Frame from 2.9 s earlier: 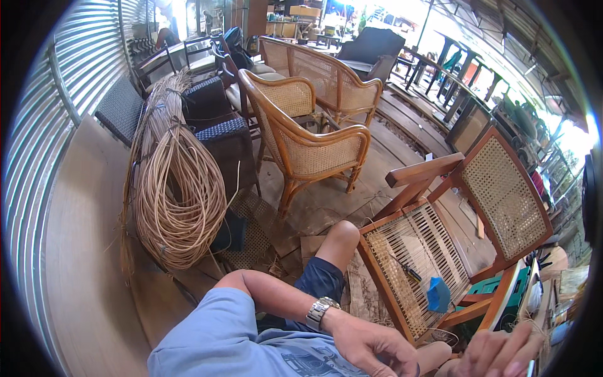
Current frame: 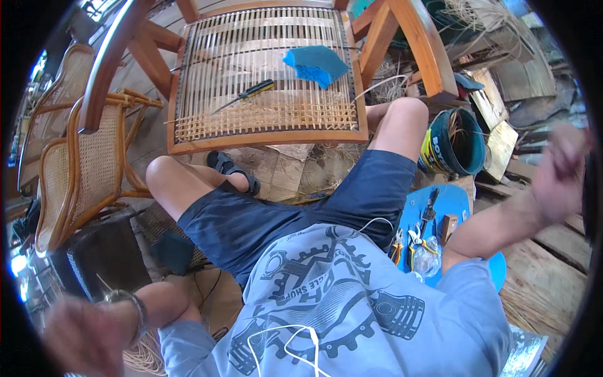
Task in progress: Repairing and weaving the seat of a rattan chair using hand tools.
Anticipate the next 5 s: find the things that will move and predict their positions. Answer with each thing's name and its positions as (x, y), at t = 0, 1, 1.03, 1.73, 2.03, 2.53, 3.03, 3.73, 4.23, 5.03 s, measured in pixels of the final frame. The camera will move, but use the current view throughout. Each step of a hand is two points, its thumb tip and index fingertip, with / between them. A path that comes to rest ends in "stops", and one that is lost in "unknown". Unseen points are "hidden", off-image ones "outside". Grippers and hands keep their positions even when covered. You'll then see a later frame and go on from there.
wooden armchair with partly woven cane seat: (267, 80) (265, 85) (265, 85) (258, 75) (268, 60) (257, 65) stops
blue sponge: (317, 65) (317, 65) (317, 65) (317, 65) (317, 65) (317, 65) (305, 35) (346, 64) (180, 122) (348, 47)
black and yellow screwdriver: (251, 92) (251, 92) (251, 92) (251, 92) (251, 92) (251, 92) (251, 92) (207, 89) (129, 138) (184, 114)

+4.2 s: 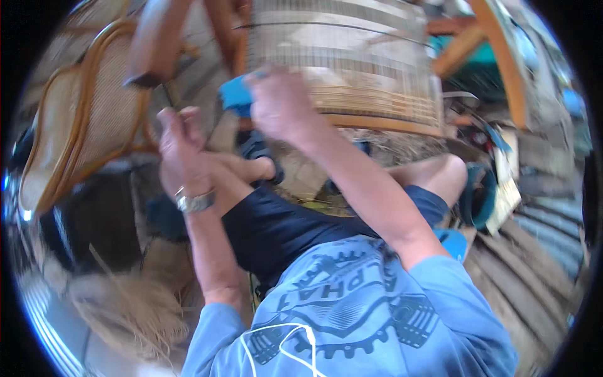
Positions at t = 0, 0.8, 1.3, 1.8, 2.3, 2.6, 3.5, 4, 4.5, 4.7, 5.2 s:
blue sponge: (238, 95) (441, 92) (397, 75) (246, 79) (327, 13) (271, 6) (384, 6) outside (395, 13) (417, 26) (417, 26)
black and yellow screwdriver: (170, 97) (262, 91) (317, 115) (204, 81) (211, 73) (238, 77) (264, 74) (265, 88) (277, 73) (337, 91) (469, 160)
left hand: (159, 116)/(190, 114) (240, 107)/(238, 113) (298, 130)/(282, 130) (203, 109)/(217, 126) (208, 103)/(222, 122) (230, 106)/(239, 121) (263, 96)/(260, 113) (252, 107)/(253, 121) (263, 94)/(265, 106) (317, 116)/(313, 123) (379, 171)/(374, 171)
right hand: (254, 100)/(257, 89) (446, 99)/(445, 82) (404, 76)/(412, 72) (270, 73)/(253, 66) (350, 29)/(333, 7) outside (393, 0)/(402, 3) outside (406, 26)/(410, 12) (403, 129)/(398, 109) (465, 159)/(460, 154)

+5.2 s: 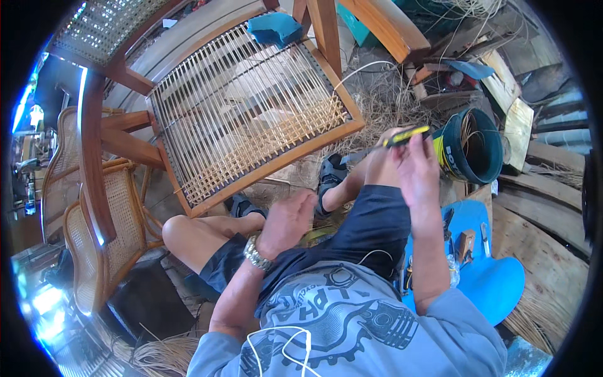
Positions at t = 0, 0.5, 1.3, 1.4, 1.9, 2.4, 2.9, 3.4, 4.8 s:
black and yellow screwdriver: (402, 139) (333, 36) (312, 24) stops
left hand: (313, 199)/(312, 199) (279, 222)/(278, 223) (278, 230)/(275, 228) (266, 227)/(264, 223) (245, 194)/(241, 192) (318, 201)/(313, 194) (309, 203)/(304, 199) (227, 208)/(225, 202) (180, 188)/(192, 183)
right hand: (411, 133)/(403, 130) (336, 35)/(344, 31) (317, 31)/(335, 25) (339, 50)/(351, 48) (357, 89)/(355, 85) (344, 99)/(336, 97) (340, 96)/(336, 96) (364, 108)/(353, 100) (385, 93)/(368, 103)

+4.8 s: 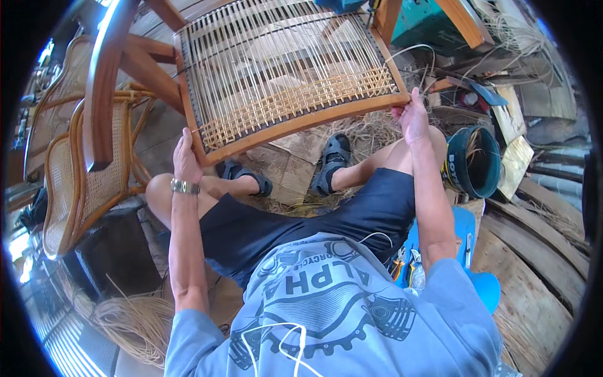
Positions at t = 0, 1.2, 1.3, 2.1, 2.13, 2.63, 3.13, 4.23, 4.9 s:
left hand: (186, 128)/(199, 127) (181, 152)/(189, 153) (182, 149)/(183, 151) (274, 140)/(273, 129) (274, 140)/(273, 130) (280, 137)/(278, 127) (308, 146)/(308, 136) outside unknown
right hand: (416, 89)/(397, 93) (471, 156)/(464, 149) (476, 197)/(468, 195) (409, 273)/(409, 274) (412, 273)/(412, 274) (399, 274)/(399, 272) (406, 280)/(411, 279) (443, 274)/(449, 275) (393, 272)/(395, 270)

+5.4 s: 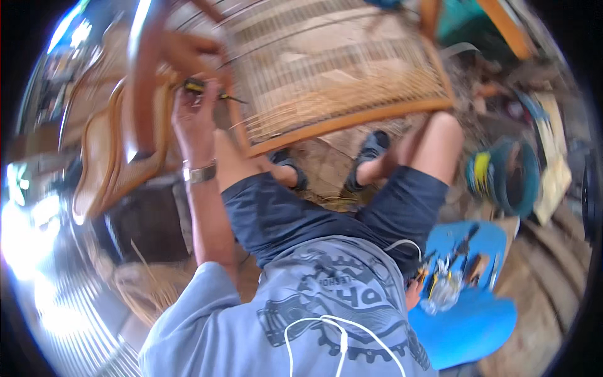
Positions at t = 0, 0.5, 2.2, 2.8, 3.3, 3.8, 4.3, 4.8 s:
black and yellow screwdriver: (203, 90) (204, 112) (235, 91) (224, 92) (224, 96) (232, 104) (208, 112) (224, 102)
metal-handled hammer: hidden hidden (309, 109) (288, 118) (293, 120) (302, 124) (301, 154) (272, 150)
left hand: (207, 85)/(201, 76) (207, 112)/(201, 101) (235, 102)/(229, 91) (227, 100)/(221, 90) (228, 108)/(220, 97) (233, 119)/(225, 110) (213, 120)/(208, 112) (229, 112)/(220, 103)
right hand: (405, 280)/(412, 278) (454, 270)/(457, 267) (329, 144)/(324, 121) (312, 149)/(306, 128) (318, 156)/(311, 132) (326, 168)/(320, 141) (329, 195)/(323, 166) (290, 192)/(284, 169)

